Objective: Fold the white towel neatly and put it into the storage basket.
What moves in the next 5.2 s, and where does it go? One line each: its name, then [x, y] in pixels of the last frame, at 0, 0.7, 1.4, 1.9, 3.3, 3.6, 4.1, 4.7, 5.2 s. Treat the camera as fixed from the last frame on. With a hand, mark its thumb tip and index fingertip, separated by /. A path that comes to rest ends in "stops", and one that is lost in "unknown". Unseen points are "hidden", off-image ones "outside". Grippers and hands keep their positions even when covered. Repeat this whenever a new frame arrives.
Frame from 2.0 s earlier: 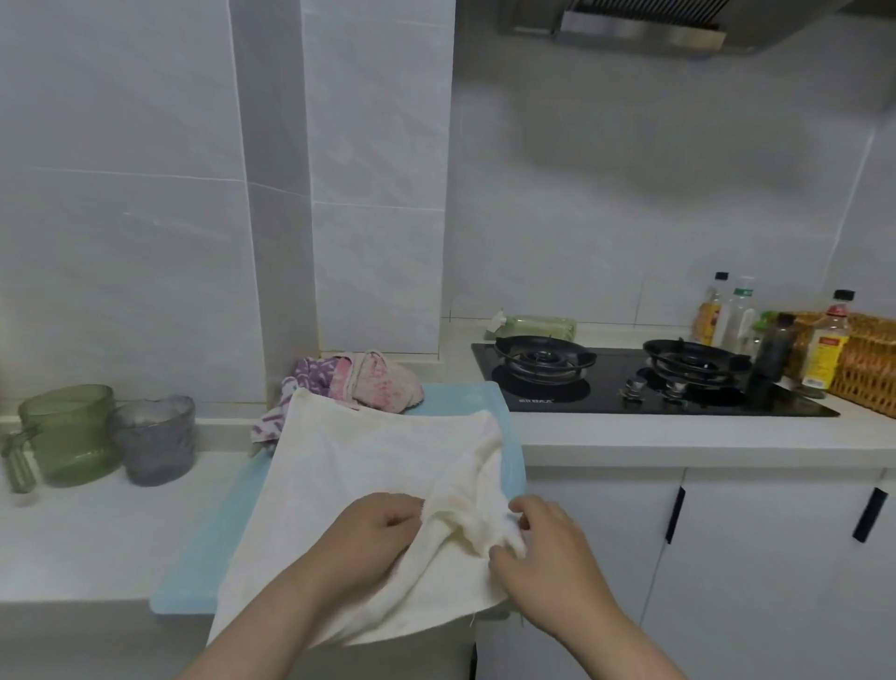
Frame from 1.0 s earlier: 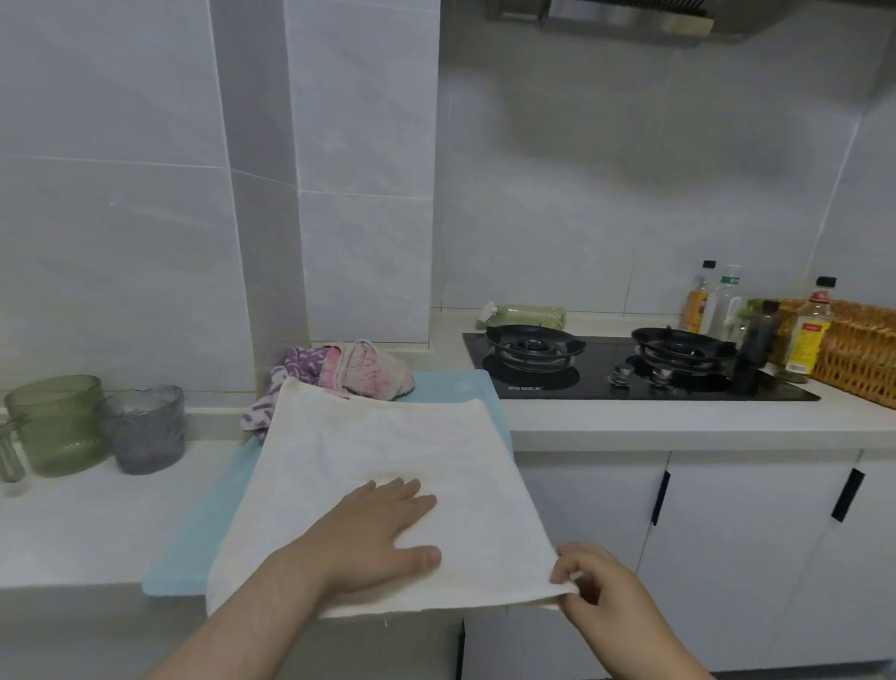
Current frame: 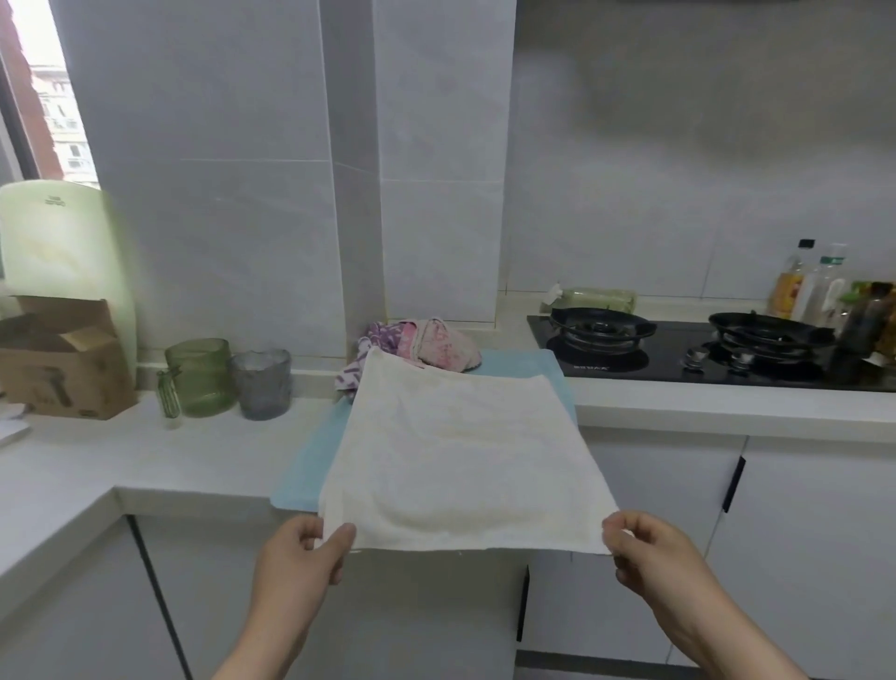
white towel with red lettering: [462, 460] [462, 435] [454, 453] [453, 442] [458, 430] [460, 432] [436, 416] [434, 457] [429, 457]
left hand: [348, 530]/[335, 544] [309, 514]/[319, 469] [317, 417]/[326, 427] [363, 390]/[365, 396] [356, 402]/[359, 402] [365, 404]/[365, 405] [318, 349]/[327, 354] [340, 384]/[329, 369] [349, 450]/[331, 423]
right hand: [605, 537]/[599, 537] [629, 505]/[612, 483] [615, 435]/[592, 429] [556, 409]/[542, 408] [545, 357]/[540, 354] [549, 361]/[541, 358] [570, 347]/[557, 334] [524, 392]/[528, 378] [453, 454]/[457, 425]

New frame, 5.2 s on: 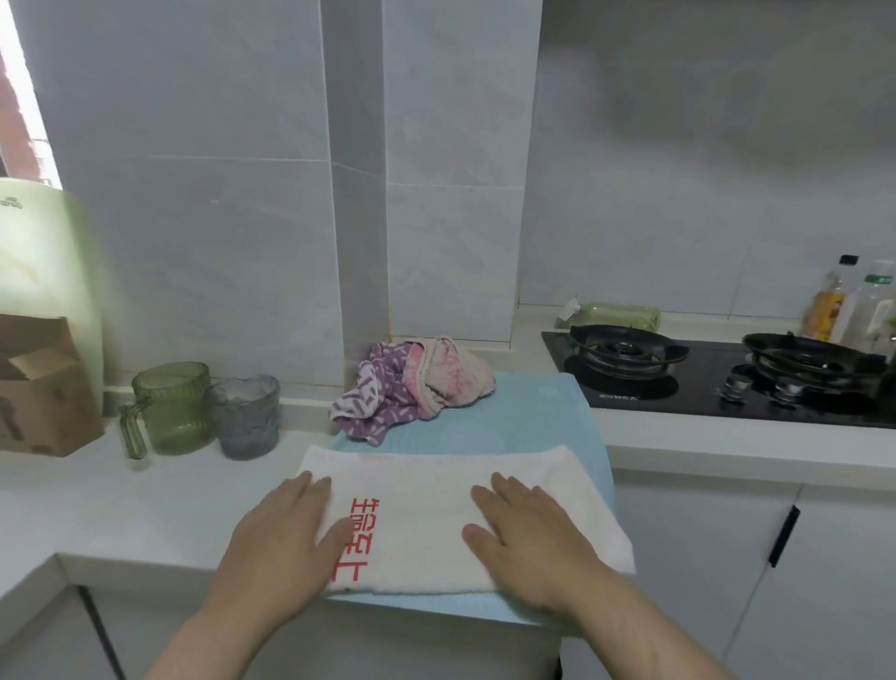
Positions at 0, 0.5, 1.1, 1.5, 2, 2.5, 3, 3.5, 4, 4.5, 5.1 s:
white towel with red lettering: [441, 519] [442, 524] [443, 525] [445, 526] [451, 509] [476, 513] [503, 502] [514, 502] [503, 499] [435, 511] [389, 505]
left hand: [344, 511]/[323, 472] [276, 575]/[289, 563] [277, 578]/[267, 579] [263, 550]/[251, 579] [309, 476]/[311, 463] [418, 465]/[421, 431] [507, 503]/[491, 455] [503, 488]/[494, 454] [466, 473]/[458, 442] [347, 471]/[362, 454] [307, 455]/[326, 443]
right hand: [470, 519]/[473, 476] [617, 551]/[607, 552] [616, 570]/[620, 570] [590, 490]/[587, 507] [598, 486]/[592, 490] [603, 497]/[591, 508] [625, 473]/[607, 481] [624, 454]/[605, 453] [584, 400]/[565, 406] [428, 405]/[430, 409] [344, 458]/[350, 466]

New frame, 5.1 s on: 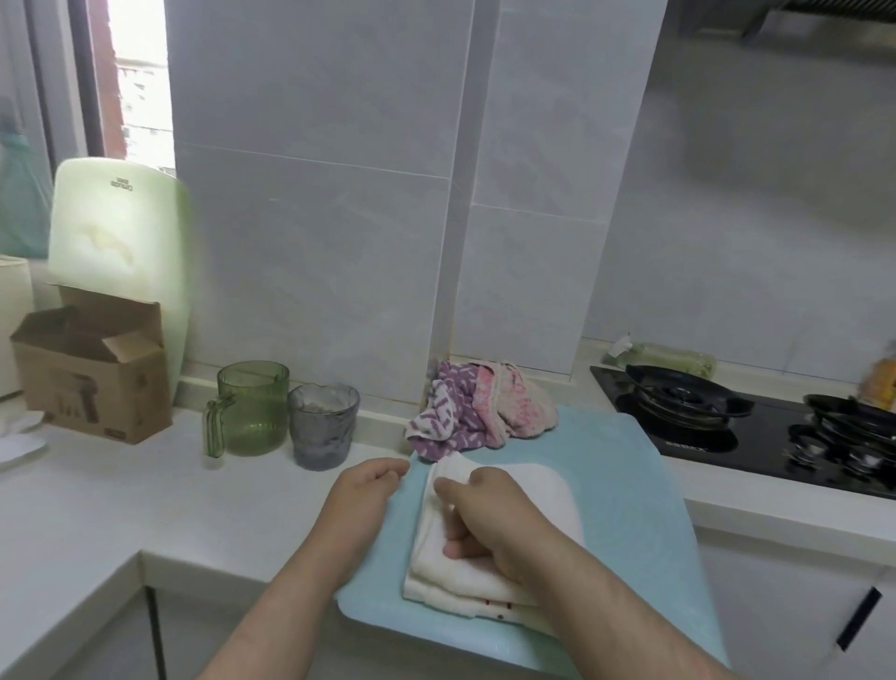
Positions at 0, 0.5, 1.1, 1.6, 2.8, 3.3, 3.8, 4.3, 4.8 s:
white towel with red lettering: [490, 544] [511, 543] [508, 542] [497, 542] [501, 548] [499, 546] [505, 545] [516, 499] [559, 472]
left hand: [391, 475]/[412, 464] [474, 592]/[471, 527] [416, 592]/[424, 596] [461, 475]/[442, 465] [488, 518]/[465, 468] [482, 509]/[462, 464] [458, 503]/[443, 473] [475, 471]/[458, 466] [517, 472]/[512, 447]
right hand: [443, 486]/[448, 496] [580, 623]/[572, 585] [585, 614]/[573, 604] [561, 503]/[551, 482] [530, 538]/[530, 486] [529, 539]/[529, 490] [554, 512]/[570, 531] [564, 480]/[550, 432] [605, 469]/[605, 430]

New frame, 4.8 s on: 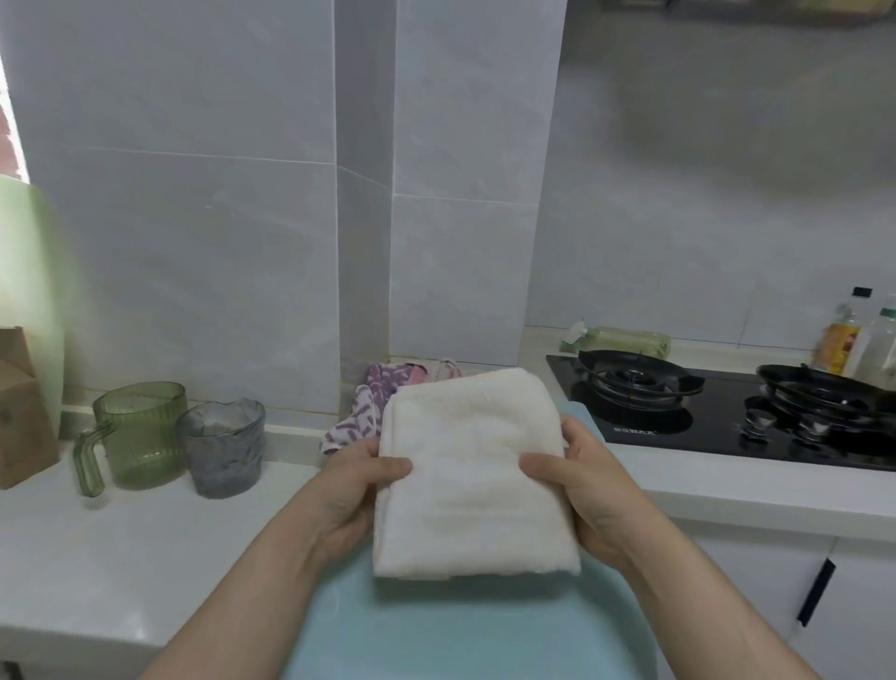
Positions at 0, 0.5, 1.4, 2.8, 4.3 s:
white towel with red lettering: [472, 477] [462, 496] [459, 503] [456, 524] [461, 523]
left hand: [422, 482]/[428, 452] [429, 505]/[428, 449] [427, 468]/[454, 469] [411, 464]/[397, 472] [376, 458]/[384, 490]
right hand: [515, 470]/[522, 426] [507, 499]/[497, 478] [510, 523]/[493, 481] [499, 496]/[515, 482] [542, 470]/[529, 504]

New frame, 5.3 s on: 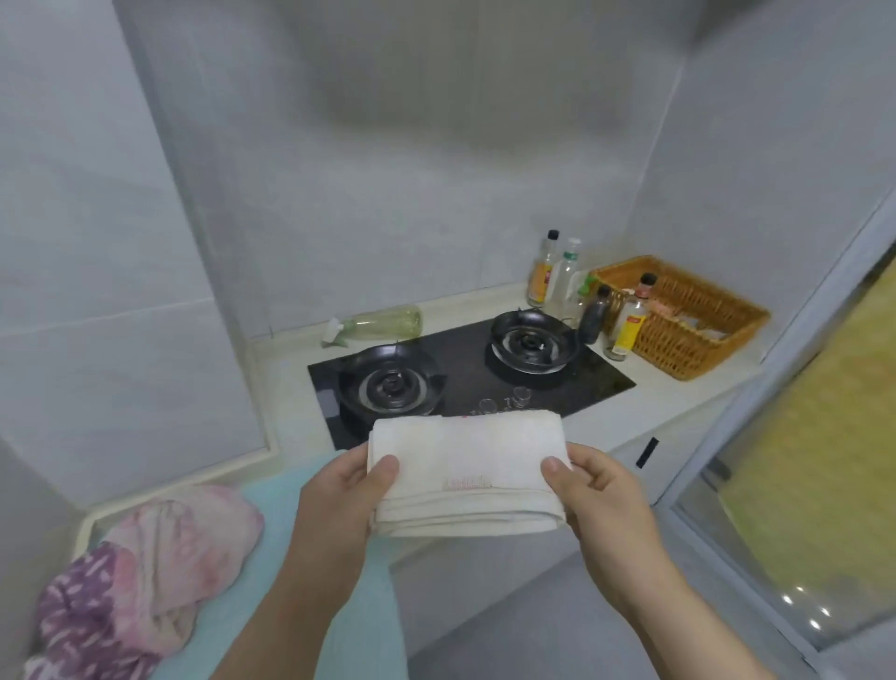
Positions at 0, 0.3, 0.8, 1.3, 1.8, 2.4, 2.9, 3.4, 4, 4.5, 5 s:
white towel with red lettering: [468, 471] [637, 419] [833, 370] [804, 301] [783, 260] [754, 239] [714, 245] [707, 264] [675, 277] [661, 283] [649, 292]
left hand: [393, 467]/[407, 448] [569, 426]/[574, 393] [780, 378]/[761, 353] [773, 307]/[761, 286] [782, 252]/[740, 257] [737, 252]/[737, 247] [727, 253]/[698, 257] [709, 311]/[669, 289] [682, 328]/[657, 305] [670, 318]/[656, 305] [648, 311]/[650, 320]
right hand: [546, 462]/[536, 448] [717, 421]/[705, 405] outside/[892, 359] [847, 321]/[842, 308] [817, 274]/[812, 267] [777, 234]/[760, 233] [722, 235]/[718, 229] [706, 252]/[701, 245] [670, 268]/[667, 253] [663, 280]/[659, 264] [652, 289]/[646, 272]

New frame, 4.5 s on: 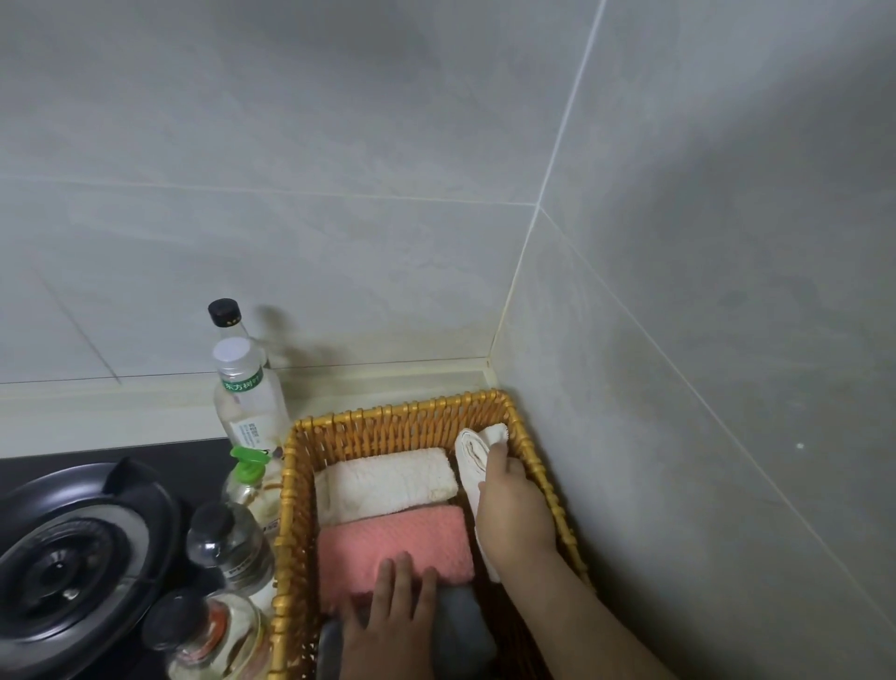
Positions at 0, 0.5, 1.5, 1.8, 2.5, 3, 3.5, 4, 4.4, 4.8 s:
white towel with red lettering: [479, 488] [468, 485] [482, 500] [489, 491] [488, 489] [484, 491] [491, 495] [489, 496] [487, 503] [486, 548]
left hand: [438, 606]/[437, 544] [409, 555]/[429, 563] [449, 482]/[472, 475] [470, 456]/[492, 446] [466, 455]/[484, 442] [432, 450]/[453, 447] [492, 442]/[510, 464] [455, 440]/[476, 442] [395, 476]/[435, 474] [301, 576]/[375, 564]
right hand: [488, 481]/[501, 433] [479, 480]/[488, 431] [497, 552]/[493, 502] [490, 535]/[495, 487] [492, 535]/[501, 487] [478, 540]/[497, 490] [504, 538]/[509, 499] [495, 549]/[507, 500] [495, 570]/[495, 538] [538, 607]/[522, 601]

